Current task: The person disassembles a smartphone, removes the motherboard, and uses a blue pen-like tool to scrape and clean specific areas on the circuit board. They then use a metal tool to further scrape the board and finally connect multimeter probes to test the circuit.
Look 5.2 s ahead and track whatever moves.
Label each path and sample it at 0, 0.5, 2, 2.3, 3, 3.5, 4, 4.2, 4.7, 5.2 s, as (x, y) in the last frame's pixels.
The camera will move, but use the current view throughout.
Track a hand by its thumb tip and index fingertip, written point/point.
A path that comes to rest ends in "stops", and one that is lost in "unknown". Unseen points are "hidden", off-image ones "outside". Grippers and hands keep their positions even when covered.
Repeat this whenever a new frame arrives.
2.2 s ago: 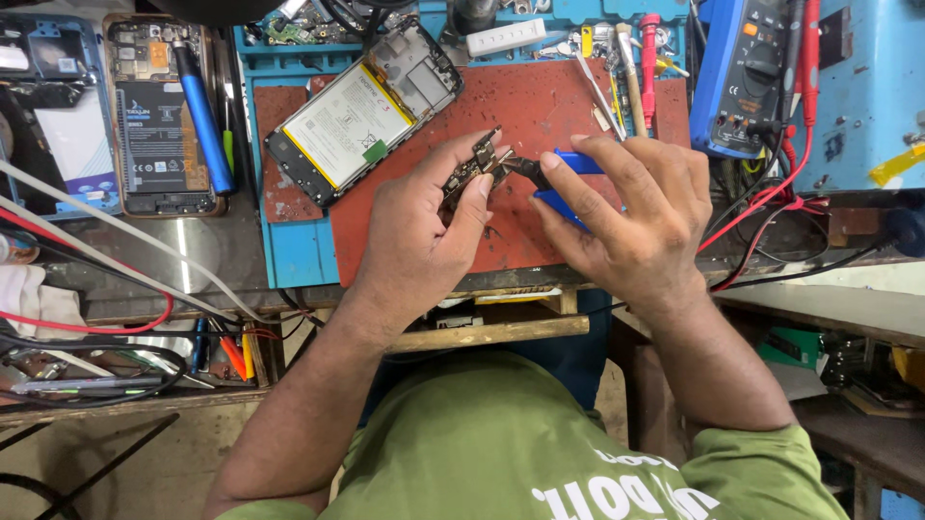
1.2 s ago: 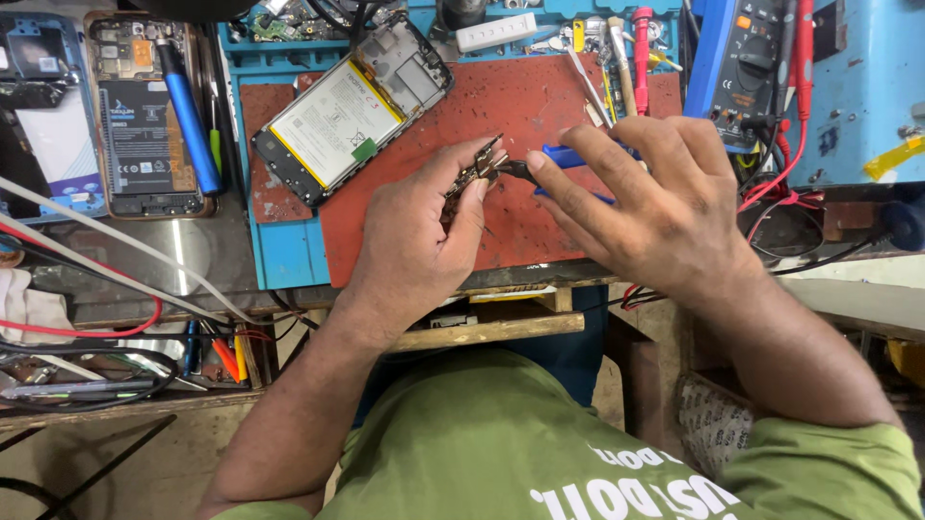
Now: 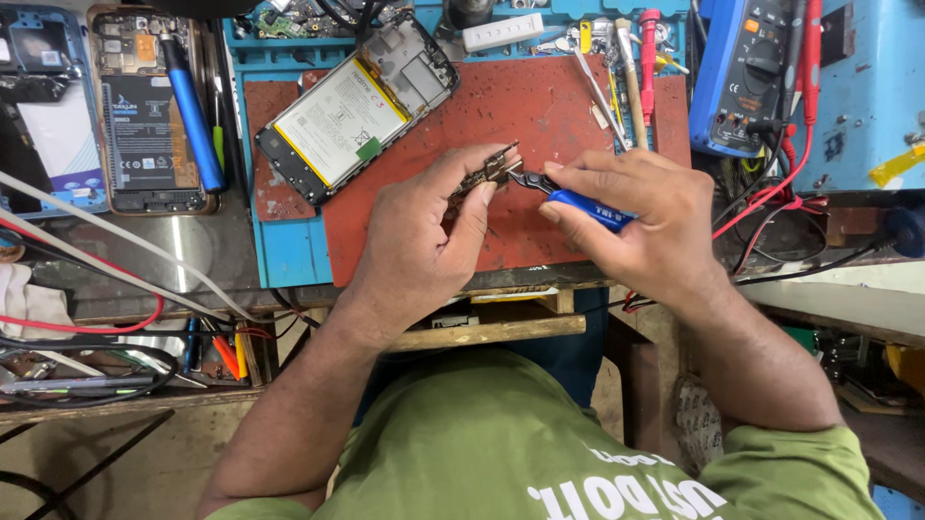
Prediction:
smartphone motherboard: (480, 178) (464, 170) (473, 170) (467, 168) (479, 167) (482, 186) (473, 186) (448, 164) (472, 149) (484, 163)
blue-handled cutting pliers: (575, 201) (628, 152) (563, 206) (546, 189) (559, 227) (562, 236) (556, 247) (580, 285) (622, 199) (560, 169)
left hand: (490, 189)/(503, 149) (473, 185)/(484, 134) (481, 185)/(490, 135) (472, 185)/(484, 135) (480, 188)/(493, 149) (506, 188)/(496, 170) (500, 190)/(489, 169) (466, 166)/(460, 144) (449, 152)/(464, 109) (463, 173)/(475, 100)
right hand: (549, 210)/(554, 166) (620, 171)/(609, 146) (534, 207)/(542, 164) (556, 197)/(535, 174) (579, 181)/(529, 195) (559, 197)/(542, 225) (585, 218)/(528, 234) (610, 247)/(541, 238) (594, 206)/(587, 152) (550, 187)/(559, 107)

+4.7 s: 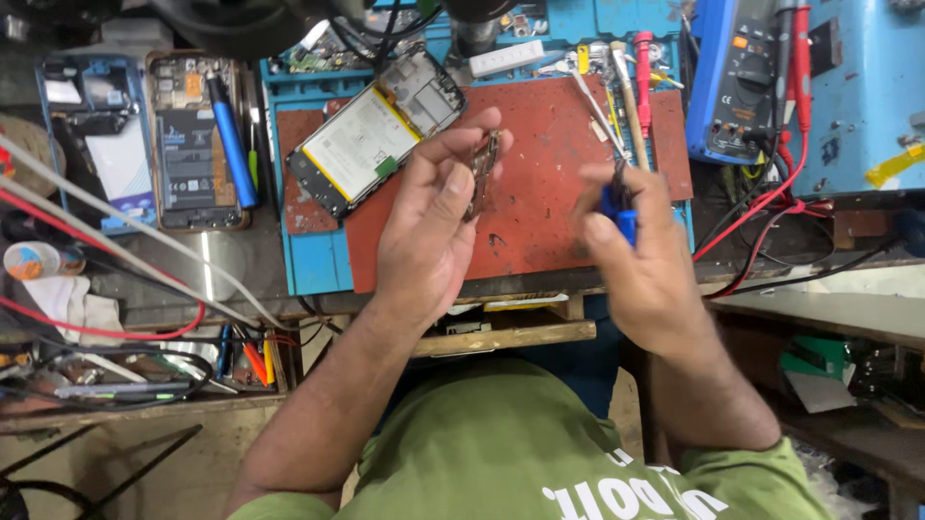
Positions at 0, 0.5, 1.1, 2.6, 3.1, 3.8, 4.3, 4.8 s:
smartphone motherboard: (481, 172) (492, 184) (495, 185) (495, 187) (497, 202) (496, 186) (501, 176) (502, 176)
blue-handled cutting pliers: (620, 214) (562, 188) (552, 188) (563, 198) (568, 214) (584, 203) (539, 182) (543, 182)
left hand: (460, 175)/(473, 137) (473, 193)/(483, 130) (479, 195)/(502, 141) (508, 186)/(521, 134) (508, 195)/(525, 139) (486, 166)/(494, 116) (485, 167)/(481, 110) (486, 170)/(484, 114)
right hand: (594, 221)/(586, 173) (554, 206)/(559, 133) (540, 198)/(550, 143) (532, 214)/(541, 194) (544, 228)/(515, 199) (575, 230)/(580, 150) (531, 204)/(542, 130) (531, 187)/(540, 140)

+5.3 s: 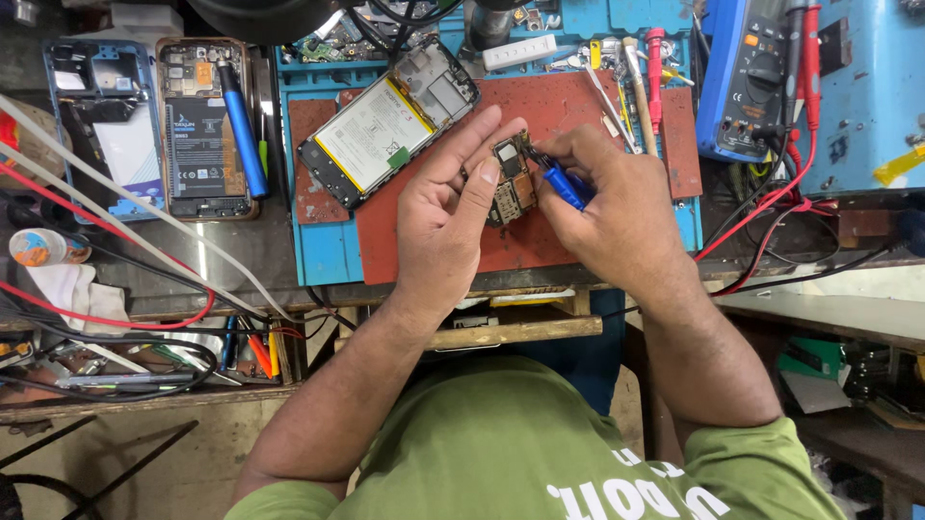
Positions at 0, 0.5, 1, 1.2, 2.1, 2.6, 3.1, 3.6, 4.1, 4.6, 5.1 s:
smartphone motherboard: (509, 182) (506, 183) (507, 187) (507, 190) (514, 188) (509, 191) (508, 195) (509, 197) (512, 199) (516, 201) (514, 209)
blue-handled cutting pliers: (565, 183) (563, 185) (567, 194) (562, 199) (588, 206) (585, 199) (585, 201) (587, 201) (585, 207) (589, 207) (579, 215)
left hand: (491, 168)/(495, 113) (498, 173)/(498, 117) (501, 177)/(505, 122) (502, 178)/(506, 126) (513, 178)/(503, 126) (514, 177)/(501, 119) (515, 180)/(518, 142) (515, 183)/(519, 150) (518, 185)/(523, 150) (523, 190)/(529, 149) (522, 193)/(528, 164)
right hand: (542, 180)/(551, 147) (542, 184)/(546, 152) (549, 190)/(555, 160) (542, 193)/(549, 160) (583, 221)/(576, 164) (581, 214)/(573, 155) (576, 199)/(572, 169) (563, 205)/(571, 172) (567, 202)/(578, 175) (566, 200)/(581, 175) (572, 192)/(573, 182)

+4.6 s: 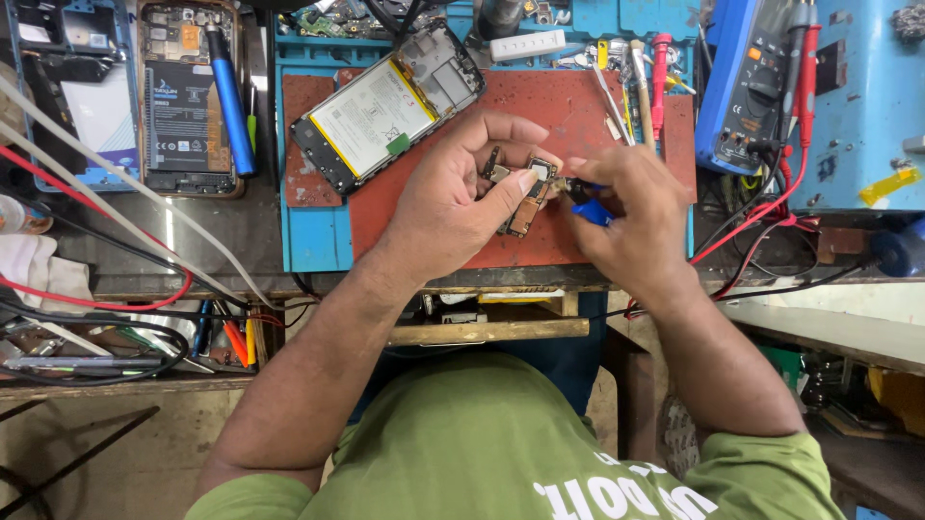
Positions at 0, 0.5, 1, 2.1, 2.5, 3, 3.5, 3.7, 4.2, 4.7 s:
left hand: (531, 178)/(540, 137) (529, 182)/(537, 152) (527, 180)/(541, 150) (531, 193)/(542, 151) (533, 190)/(545, 148) (531, 189)/(544, 145) (539, 192)/(551, 147) (537, 193)/(551, 149) (541, 199)/(556, 165) (538, 197)/(554, 157)
right hand: (570, 193)/(587, 168) (577, 185)/(582, 174) (553, 204)/(582, 179) (566, 189)/(579, 155) (580, 190)/(583, 155) (584, 189)/(581, 160) (577, 198)/(580, 161) (575, 195)/(579, 164) (573, 196)/(577, 175) (563, 195)/(576, 169)

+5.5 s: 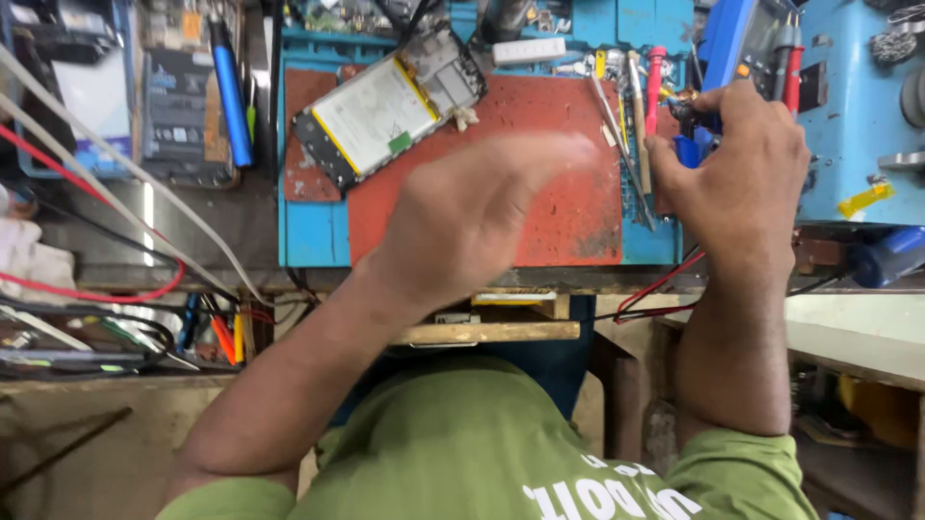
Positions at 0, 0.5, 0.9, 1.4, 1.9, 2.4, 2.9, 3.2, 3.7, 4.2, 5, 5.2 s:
smartphone motherboard: (506, 186) (499, 182) (502, 169) (502, 176) (500, 176) (502, 173) (507, 171) (506, 171) (510, 168) stops
thin metal scraper tool: (623, 150) (623, 150) (674, 186) (669, 247) (595, 258) (591, 256) (587, 258) (588, 255) (598, 249) (613, 253) (602, 253) (625, 246)
left hand: (538, 181)/(572, 154) (516, 178)/(508, 93) (509, 206)/(499, 109) (494, 201)/(511, 123) (492, 200)/(509, 122) (493, 201)/(513, 122) (494, 198)/(519, 123) (493, 197)/(518, 122) (499, 197)/(521, 121) (489, 194)/(530, 133) stops
right hand: (663, 139)/(701, 118) (615, 152)/(632, 152) (680, 138)/(693, 124) (587, 225)/(597, 222) (536, 237)/(549, 231) (533, 234)/(548, 234) (534, 235)/(546, 233) (536, 232)/(550, 232) (546, 223)/(559, 221) (558, 232)/(570, 227) (550, 235)/(563, 230) (567, 233)/(583, 228)

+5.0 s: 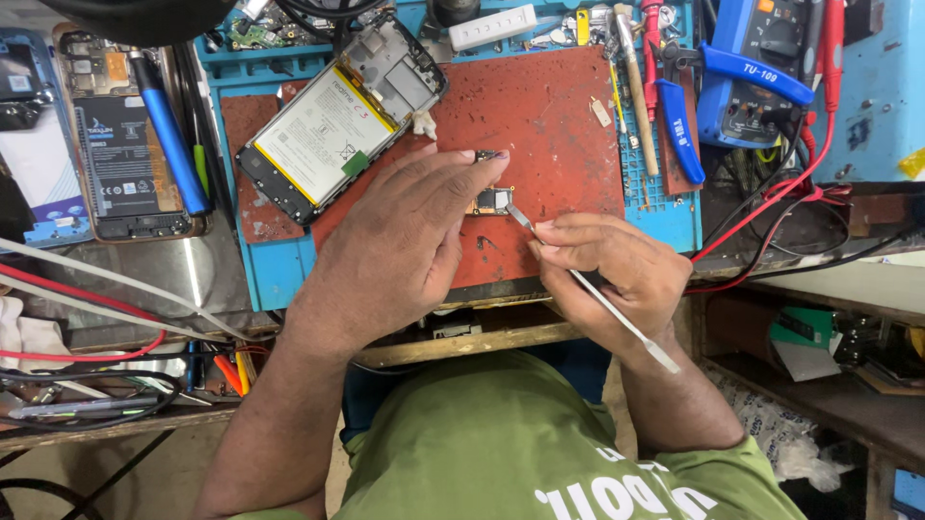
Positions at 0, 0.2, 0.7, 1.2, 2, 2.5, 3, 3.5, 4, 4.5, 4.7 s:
smartphone motherboard: (487, 194) (489, 190) (489, 197) (484, 196) (486, 195) (489, 195) (485, 198) (493, 208) (486, 212) (494, 214) (493, 209)
thin metal scraper tool: (593, 289) (619, 282) (616, 208) (612, 230) (613, 230) (613, 231) (607, 232) (547, 214) (610, 238) (551, 216) (552, 211)
left hand: (461, 219)/(497, 156) (461, 222)/(497, 157) (476, 223)/(496, 151) (474, 218)/(494, 140) (478, 219)/(500, 151) (475, 220)/(498, 176) (473, 220)/(495, 156) (478, 224)/(490, 199) (477, 224)/(490, 203) (488, 201)/(490, 206) (495, 189)/(496, 192)
right hand: (542, 250)/(554, 247) (560, 248)/(578, 242) (649, 228)/(619, 190) (605, 248)/(556, 209) (606, 254)/(553, 210) (605, 245)/(550, 206) (601, 250)/(549, 209) (587, 238)/(552, 212) (590, 249)/(547, 220) (587, 240)/(555, 214) (593, 233)/(560, 210)

